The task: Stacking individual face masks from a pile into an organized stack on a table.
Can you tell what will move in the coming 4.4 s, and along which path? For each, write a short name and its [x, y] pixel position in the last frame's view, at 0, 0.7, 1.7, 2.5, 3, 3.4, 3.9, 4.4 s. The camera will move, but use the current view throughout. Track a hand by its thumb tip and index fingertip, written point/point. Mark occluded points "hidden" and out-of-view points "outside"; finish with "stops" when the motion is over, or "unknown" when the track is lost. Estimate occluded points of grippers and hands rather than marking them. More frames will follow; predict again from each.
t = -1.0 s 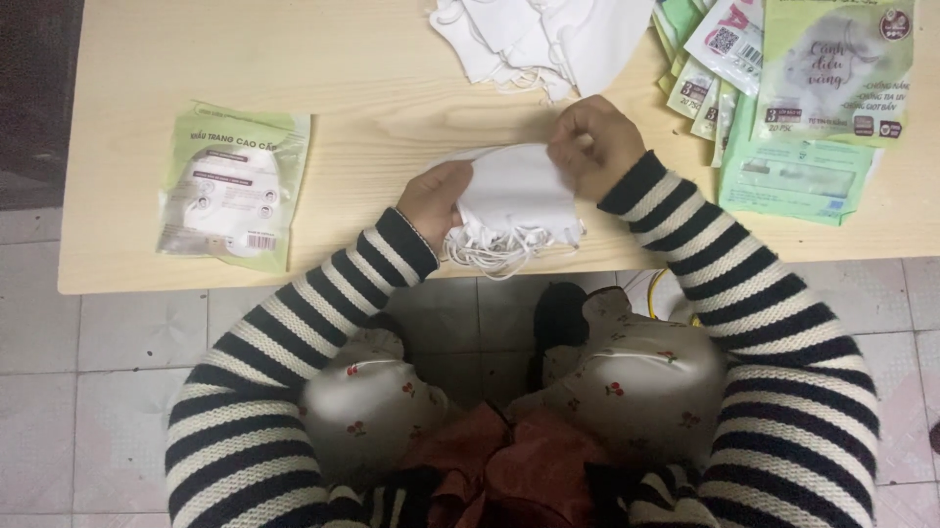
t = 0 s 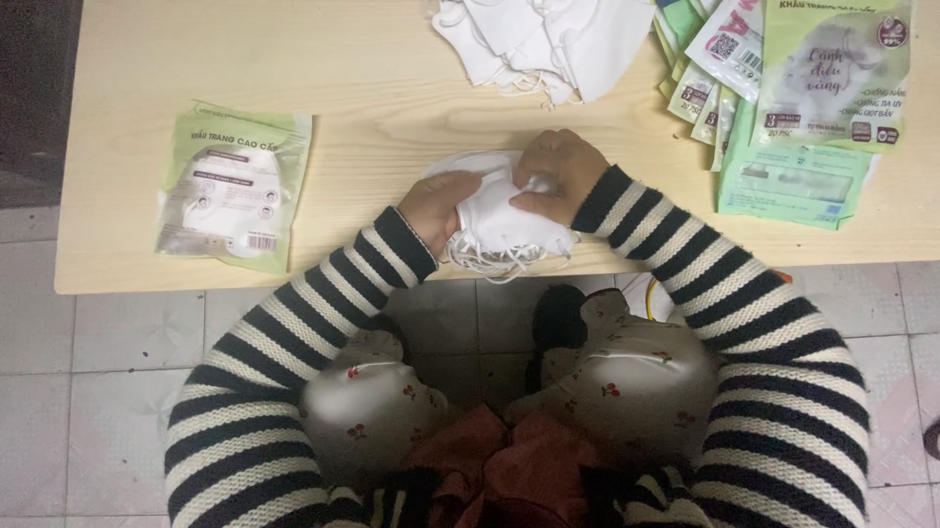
thick stack of white face masks: [507, 208] [511, 207] [489, 98] [523, 66] [520, 50] stops
white face mask: hidden hidden [446, 155] [498, 215] [494, 202] [475, 206] hidden hidden
thin bunch of white face masks: hidden hidden hidden hidden [530, 84] [515, 143] [496, 189] [497, 188]
left hand: [488, 178]/[491, 172] [463, 150]/[483, 158] [387, 140]/[405, 137] [470, 178]/[487, 169] [459, 170]/[477, 155] [441, 155]/[462, 148] [436, 142]/[452, 125] [441, 141]/[458, 124]
right hand: [511, 203]/[517, 186] [519, 183]/[515, 166] [501, 160]/[507, 71] [539, 87]/[546, 34] [550, 63]/[557, 71] [531, 89]/[540, 91] [497, 146]/[501, 136] [496, 144]/[500, 134]

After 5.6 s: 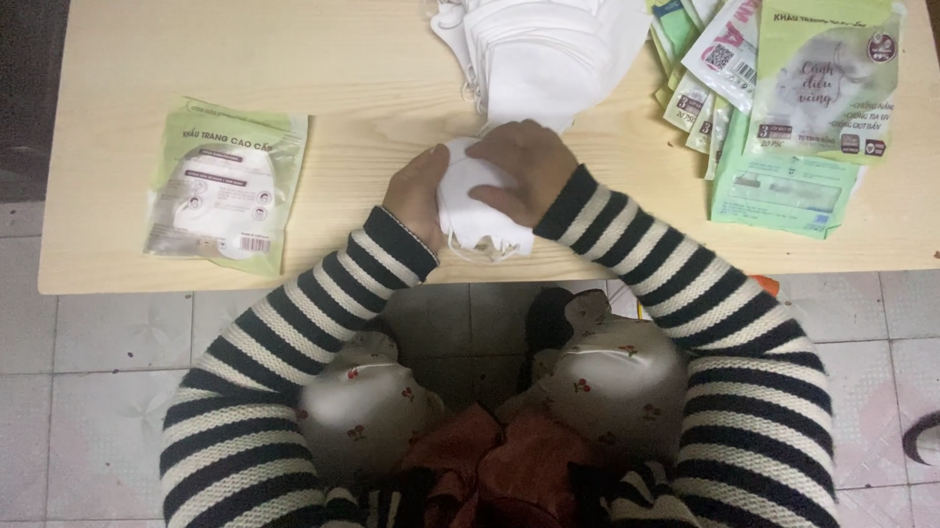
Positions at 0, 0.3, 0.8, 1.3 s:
right hand: [470, 191]/[468, 152] [475, 174]/[476, 160] [483, 169]/[488, 160] [501, 128]/[503, 129]

